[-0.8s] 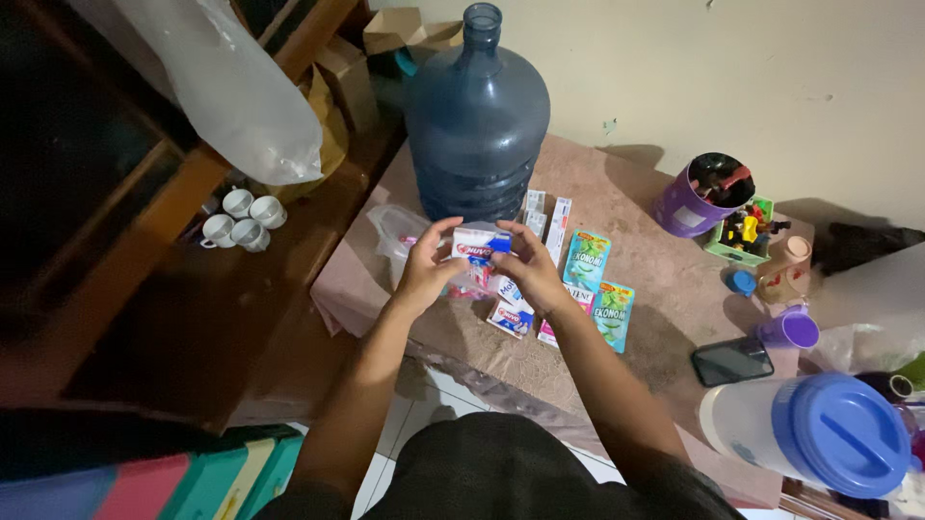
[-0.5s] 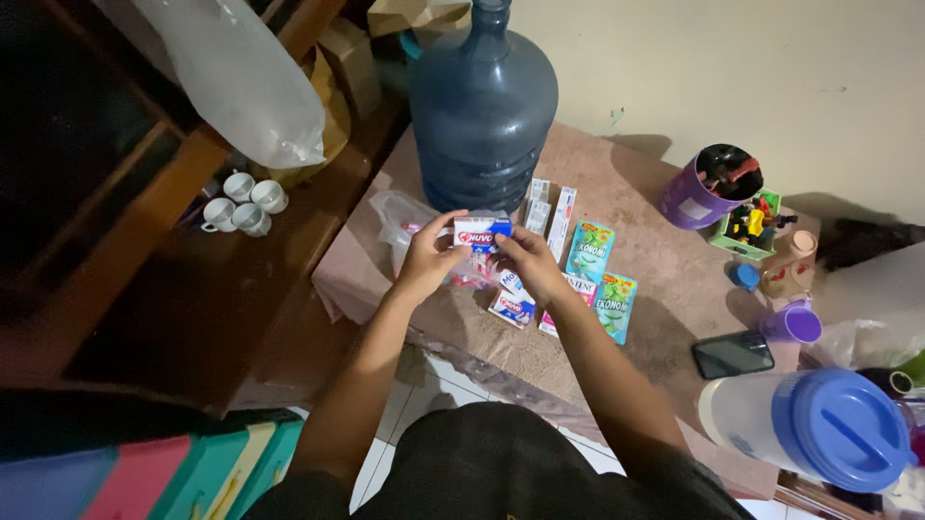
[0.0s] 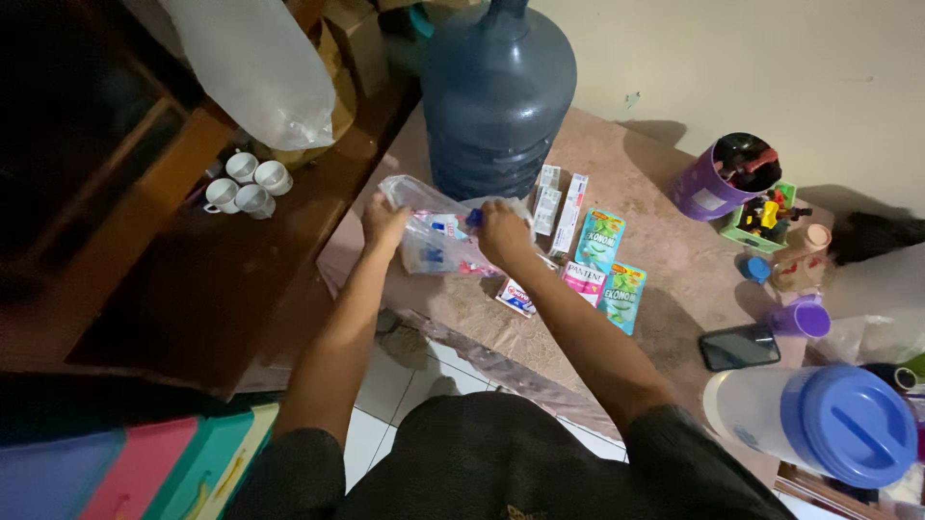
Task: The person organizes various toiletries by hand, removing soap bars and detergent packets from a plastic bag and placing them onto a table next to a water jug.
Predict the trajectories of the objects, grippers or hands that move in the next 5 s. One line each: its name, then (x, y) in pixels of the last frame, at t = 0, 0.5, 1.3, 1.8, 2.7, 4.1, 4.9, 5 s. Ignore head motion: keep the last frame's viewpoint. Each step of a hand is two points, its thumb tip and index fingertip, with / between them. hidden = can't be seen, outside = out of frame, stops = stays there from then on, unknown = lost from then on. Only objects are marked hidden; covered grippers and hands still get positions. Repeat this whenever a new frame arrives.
white and blue Nuvo soap bar: (473, 220) (440, 227) hidden hidden hidden hidden hidden hidden
blue and white Nuvo soap bar: (516, 298) (516, 298) (516, 306) (538, 259) (487, 242) (475, 226) stops
clear plastic bag of toiletries: (438, 234) (448, 230) (470, 245) (465, 234) (448, 245) stops
left hand: (407, 205)/(383, 190) (410, 210)/(410, 212) (458, 229)/(447, 201) (454, 236)/(448, 217) (461, 235)/(469, 239) (460, 218)/(466, 216) (466, 242)/(470, 216) (467, 242)/(473, 218)
right hand: (480, 227)/(485, 214) (445, 230)/(458, 213) (517, 324)/(530, 283) (533, 273)/(548, 257) (494, 251)/(493, 244) (504, 230)/(497, 231) (496, 229)/(488, 221) (494, 234)/(487, 223)

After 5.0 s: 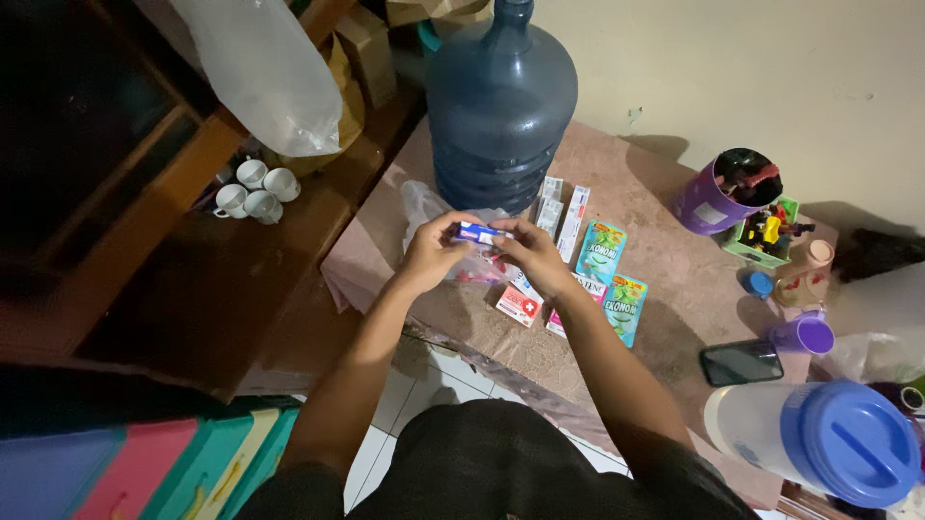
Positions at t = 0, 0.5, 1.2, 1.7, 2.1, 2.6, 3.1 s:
blue and white Nuvo soap bar: (480, 234) (487, 231) (463, 225) (443, 245) (442, 248) hidden hidden
clear plastic bag of toiletries: (454, 246) (454, 246) (447, 246) (452, 240) (444, 247) (467, 241) (473, 243)
left hand: (472, 246)/(477, 222) (467, 233)/(463, 207) (433, 201)/(398, 185) (420, 217)/(426, 215) (419, 220)/(420, 208) (460, 225)/(447, 193) (474, 245)/(467, 216)
right hand: (498, 238)/(492, 228) (489, 256)/(493, 217) (471, 242)/(469, 221) (463, 255)/(457, 240) (451, 260)/(449, 240) (547, 254)/(552, 243) (518, 324)/(513, 298)

